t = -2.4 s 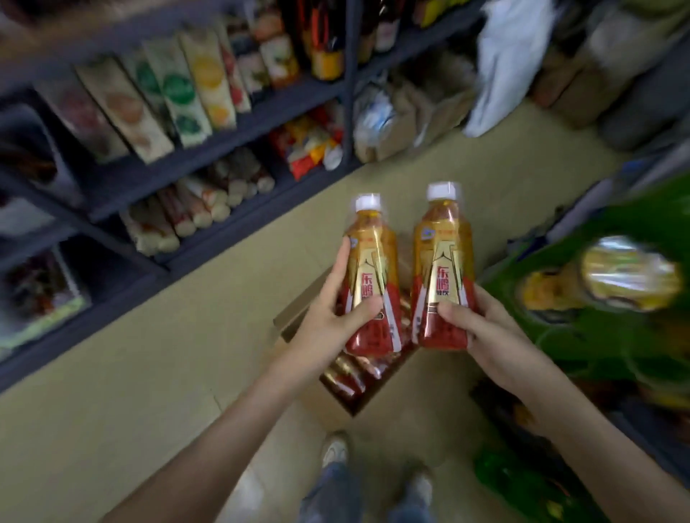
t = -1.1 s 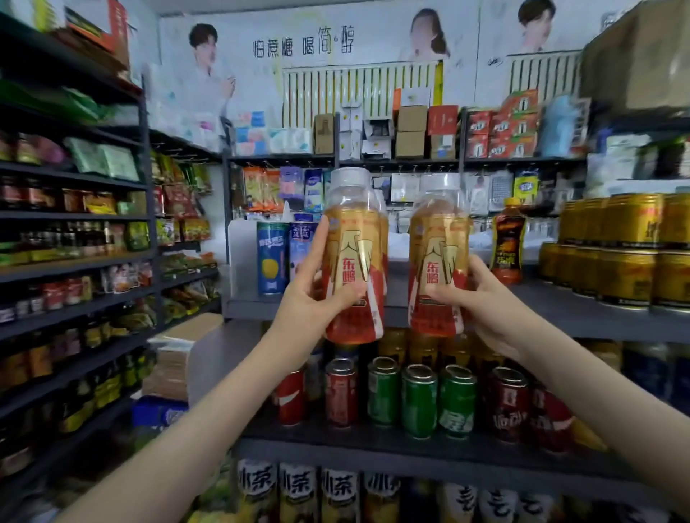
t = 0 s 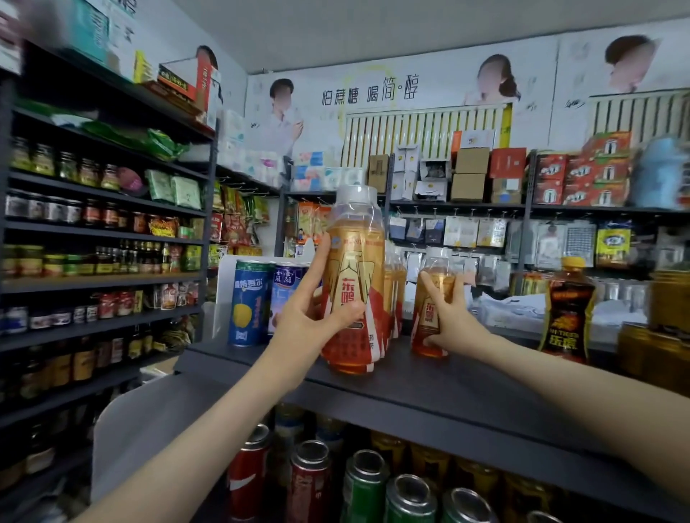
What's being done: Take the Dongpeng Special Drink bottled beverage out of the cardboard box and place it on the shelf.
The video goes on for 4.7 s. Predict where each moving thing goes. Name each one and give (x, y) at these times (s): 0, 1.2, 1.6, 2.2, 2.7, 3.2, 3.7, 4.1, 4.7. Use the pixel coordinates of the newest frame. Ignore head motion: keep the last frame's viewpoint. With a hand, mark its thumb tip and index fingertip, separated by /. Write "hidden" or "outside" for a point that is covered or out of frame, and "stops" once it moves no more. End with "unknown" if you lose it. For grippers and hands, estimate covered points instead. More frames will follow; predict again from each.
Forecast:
gold and red Dongpeng bottle: (433, 308) hidden (404, 300) hidden hidden hidden hidden hidden hidden
gold and red Dongpeng bottle: (354, 283) (432, 298) (443, 314) (421, 305) (423, 303) (426, 301) (426, 301) (426, 301) hidden
left hand: (362, 307)/(333, 236) (441, 308)/(414, 240) (375, 324)/(376, 267) (365, 372)/(381, 292) (367, 371)/(374, 285) (367, 367)/(373, 289) (306, 437)/(316, 383) outside outside
right hand: (429, 341)/(424, 266) (425, 307)/(439, 249) (431, 325)/(463, 268) (419, 353)/(413, 275) (414, 349)/(418, 272) (410, 349)/(407, 285) (341, 429)/(347, 382) outside outside

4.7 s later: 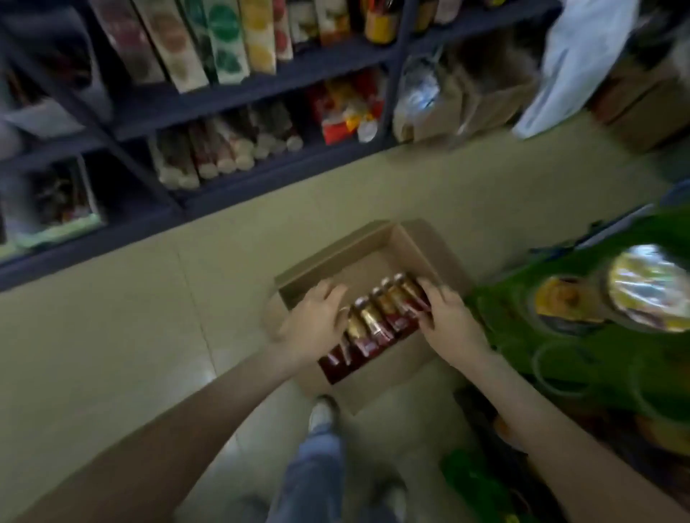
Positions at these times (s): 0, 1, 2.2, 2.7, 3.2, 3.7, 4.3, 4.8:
gold and red Dongpeng bottle: hidden (318, 342) (359, 313) (339, 303) (369, 189) hidden hidden hidden
gold and red Dongpeng bottle: hidden (386, 303) (393, 299) (390, 291) (465, 200) hidden hidden hidden
left hand: (343, 314)/(344, 291) (303, 369)/(300, 347) (366, 308)/(359, 318) (347, 301)/(339, 309) (378, 209)/(384, 223) unknown
right hand: (421, 315)/(422, 280) (320, 365)/(333, 348) (390, 324)/(401, 294) (383, 310)/(400, 280) (491, 224)/(446, 207) unknown

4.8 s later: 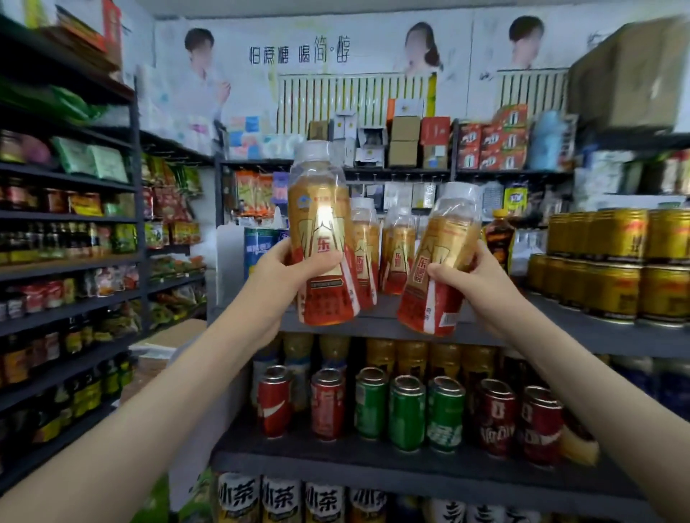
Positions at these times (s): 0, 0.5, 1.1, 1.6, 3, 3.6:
gold and red Dongpeng bottle: (323, 237) (357, 233) (367, 238) (376, 242) (401, 254) (409, 253)
gold and red Dongpeng bottle: (442, 262) (411, 257) (410, 254) (406, 252) hidden hidden
left hand: (344, 257)/(331, 241) (366, 255)/(357, 238) (369, 259)/(363, 246) (383, 263)/(372, 247) (374, 285)/(360, 229) (332, 337)/(325, 301)
right hand: (424, 270)/(442, 242) (405, 266)/(419, 230) (402, 267)/(410, 248) (396, 242)/(417, 222) (396, 273)/(421, 221) (364, 307)/(363, 274)

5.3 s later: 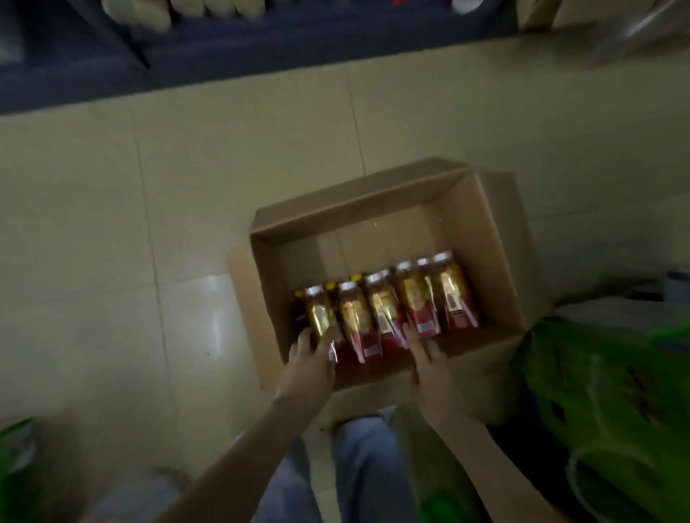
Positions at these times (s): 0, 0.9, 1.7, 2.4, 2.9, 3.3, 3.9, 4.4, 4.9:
left hand: (331, 358)/(331, 323) (343, 338)/(338, 297) unknown
right hand: (409, 369)/(410, 327) (372, 329)/(379, 283) unknown

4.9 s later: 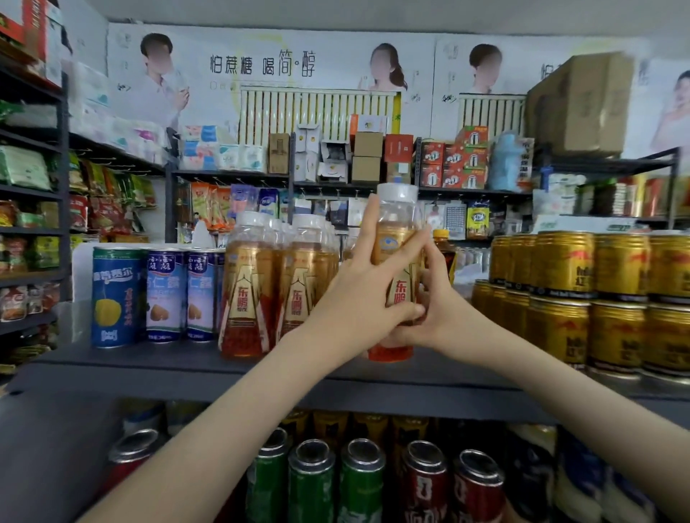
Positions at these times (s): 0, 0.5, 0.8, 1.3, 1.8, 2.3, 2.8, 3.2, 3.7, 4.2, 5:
gold and red Dongpeng bottle: (394, 272) (390, 288) (382, 285) (362, 279) stops
left hand: (421, 305)/(438, 214) (329, 307)/(335, 252) (323, 335)/(334, 269) (321, 337)/(325, 272) (319, 336)/(326, 272) (308, 340)/(315, 294) outside unknown
right hand: (382, 341)/(412, 231) (371, 335)/(410, 240) (361, 336)/(377, 247) (346, 324)/(354, 248) (342, 321)/(350, 252) (359, 313)/(361, 280) outside outside outside outside outside

